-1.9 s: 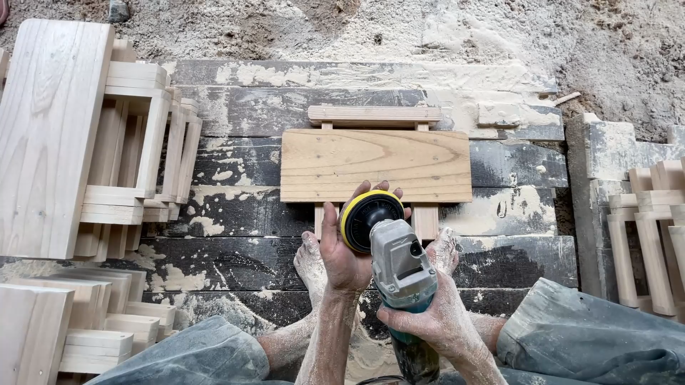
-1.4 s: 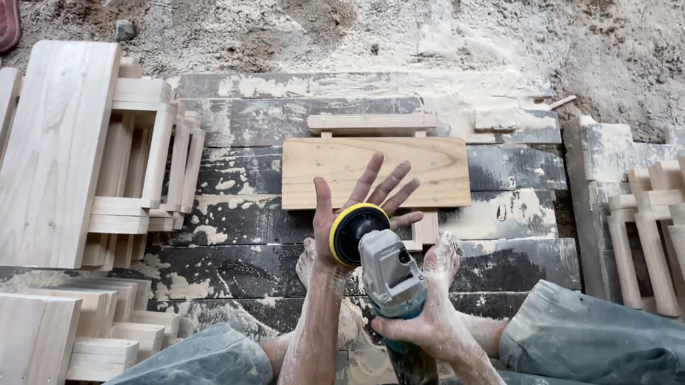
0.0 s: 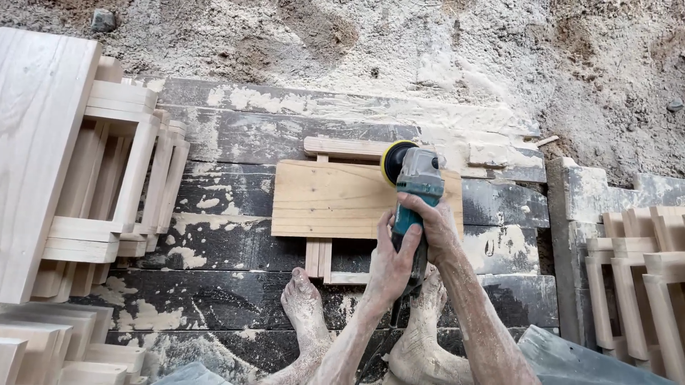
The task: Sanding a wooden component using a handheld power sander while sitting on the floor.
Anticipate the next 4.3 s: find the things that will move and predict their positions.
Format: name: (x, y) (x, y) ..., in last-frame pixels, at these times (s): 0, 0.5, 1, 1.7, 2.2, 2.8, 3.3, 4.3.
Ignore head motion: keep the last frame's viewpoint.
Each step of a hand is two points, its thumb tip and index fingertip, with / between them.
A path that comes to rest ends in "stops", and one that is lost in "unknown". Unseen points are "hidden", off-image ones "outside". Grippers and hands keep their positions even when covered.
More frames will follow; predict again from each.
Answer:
teal power sander with yellow disc: (415, 203) (407, 162) (327, 163) (427, 161) (324, 162) (474, 170) (374, 206) (371, 202)
left hand: (419, 222)/(393, 209) (406, 161)/(396, 162) (322, 161)/(315, 167) (427, 158)/(415, 160) (316, 163)/(311, 168) (479, 170)/(463, 171) (371, 214)/(362, 212) (365, 209)/(358, 211)
right hand: (386, 193)/(400, 199) (389, 152)/(400, 158) (307, 158)/(317, 166) (410, 152)/(418, 160) (304, 157)/(316, 167) (461, 161)/(464, 166) (357, 200)/(367, 208) (354, 199)/(365, 205)

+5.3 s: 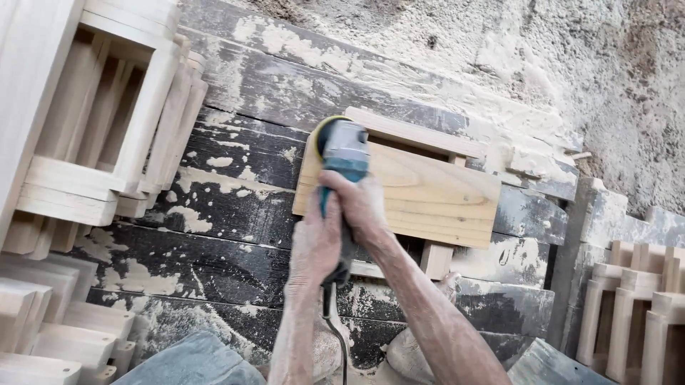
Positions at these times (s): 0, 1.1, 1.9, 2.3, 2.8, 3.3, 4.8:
teal power sander with yellow disc: (341, 182) (314, 180) (505, 215) (484, 214) (310, 197) (436, 223) (391, 219)
left hand: (339, 195)/(332, 189) (303, 193)/(300, 187) (514, 222)/(484, 219) (486, 221)/(460, 215) (296, 211)/(295, 206) (432, 235)/(417, 229) (384, 231)/(377, 225)
right hand: (312, 173)/(326, 178) (289, 175)/(306, 182) (481, 200)/(484, 209) (470, 198)/(474, 209) (283, 198)/(301, 197) (413, 217)/(422, 223) (366, 214)/(376, 222)

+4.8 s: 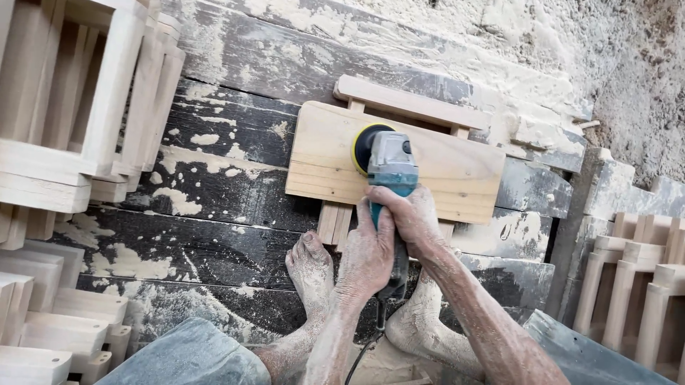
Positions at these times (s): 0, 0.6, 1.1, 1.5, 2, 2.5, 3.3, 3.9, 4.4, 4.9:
teal power sander with yellow disc: (391, 195) (514, 211) (371, 211) (338, 209) (479, 232) (489, 230) (395, 241) (513, 244) (305, 234) (477, 254)
left hand: (383, 207)/(376, 201) (518, 221)/(490, 218) (367, 226)/(347, 212) (332, 228)/(319, 216) (480, 246)/(455, 236) (491, 242)/(467, 239) (395, 260)/(376, 244) (516, 256)/(482, 244) (297, 261)/(294, 241) (486, 276)/(460, 256)
right hand: (363, 190)/(374, 198) (487, 198)/(496, 204) (345, 201)/(357, 208) (310, 211)/(325, 208) (458, 219)/(464, 222) (471, 218)/(477, 224) (368, 238)/(381, 235) (499, 227)/(504, 238) (272, 239)/(295, 228) (456, 246)/(462, 248)

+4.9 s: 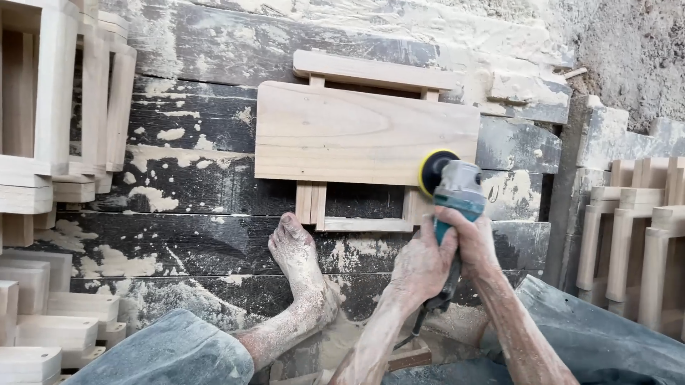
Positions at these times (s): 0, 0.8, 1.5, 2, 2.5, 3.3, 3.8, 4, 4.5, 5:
teal power sander with yellow disc: (455, 212) (277, 197) (447, 194) (411, 153) (297, 136) (560, 170) (644, 203) outside outside outside
folded wooden stool: (368, 140) (368, 140) (368, 140) (368, 140) (368, 140) (368, 140) (369, 150) (386, 154) (361, 58) (359, 137)
left hand: (464, 232)/(441, 218) (268, 218)/(271, 209) (448, 207)/(431, 203) (407, 166)/(393, 170) (287, 149)/(279, 133) (488, 114)/(469, 99) (391, 96)/(401, 53) (421, 112)/(417, 62) outside (343, 186)/(336, 202)
right hand: (432, 205)/(440, 208) (239, 202)/(274, 197) (419, 187)/(430, 192) (389, 142)/(400, 151) (257, 133)/(274, 131) (554, 144)/(553, 155) (676, 184)/(640, 168) outside/(681, 191) outside outside

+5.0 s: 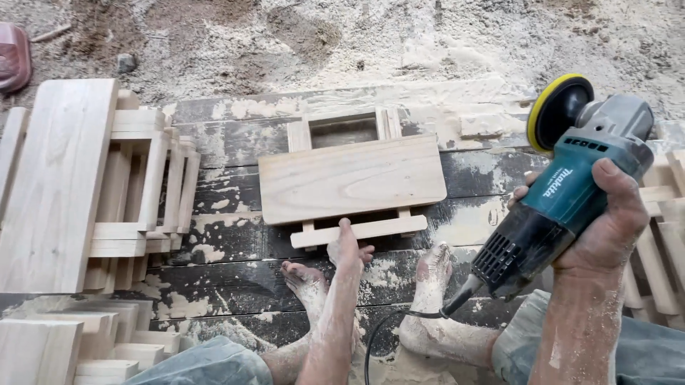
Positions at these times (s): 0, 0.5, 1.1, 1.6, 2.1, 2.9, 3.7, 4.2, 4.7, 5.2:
teal power sander with yellow disc: (567, 192) (511, 200) (401, 236) (309, 241) (315, 241) (458, 234) (284, 238) (414, 227) (409, 216) (303, 230)
folded wooden stool: (352, 180) (366, 186) (362, 178) stops
left hand: (344, 219)/(346, 237) (365, 222)/(369, 242) (396, 240)/(387, 233) (307, 244)/(303, 246) (310, 248)/(302, 249) (455, 226)/(446, 233) (272, 242)/(277, 245) (413, 224)/(411, 231) (405, 214)/(404, 223) (296, 230)/(300, 235)
right hand: (597, 169)/(561, 144) (528, 188)/(499, 171) (382, 230)/(391, 235) (281, 236)/(292, 237) (291, 238)/(302, 240) (433, 218)/(451, 225) (258, 241)/(272, 240) (393, 221)/(401, 220) (392, 209)/(399, 215) (274, 227)/(289, 229)

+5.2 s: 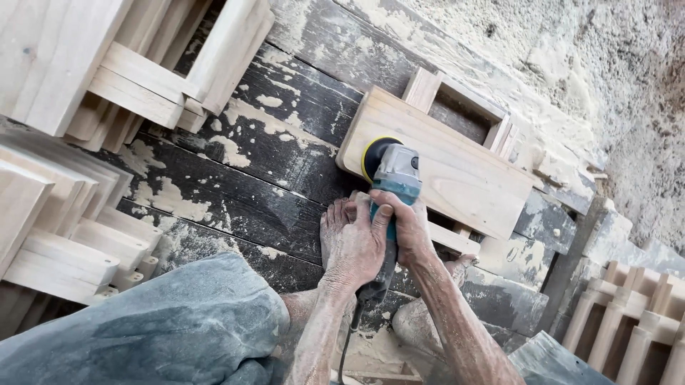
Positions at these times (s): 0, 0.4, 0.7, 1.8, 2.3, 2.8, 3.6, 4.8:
teal power sander with yellow disc: (390, 205) (383, 190) (385, 186) (506, 234) (539, 226) (370, 153) (545, 230) (398, 166)
left hand: (392, 205)/(370, 201) (385, 190)/(370, 191) (383, 186)/(367, 188) (516, 234)/(486, 232) (549, 225)/(513, 229) (365, 147)/(348, 152) (554, 228)/(518, 233) (397, 155)/(379, 171)
right hand: (363, 186)/(370, 193) (350, 167)/(364, 181) (362, 167)/(372, 178) (490, 217)/(498, 229) (527, 209)/(529, 217) (345, 136)/(354, 139) (531, 216)/(531, 223) (373, 146)/(387, 160)

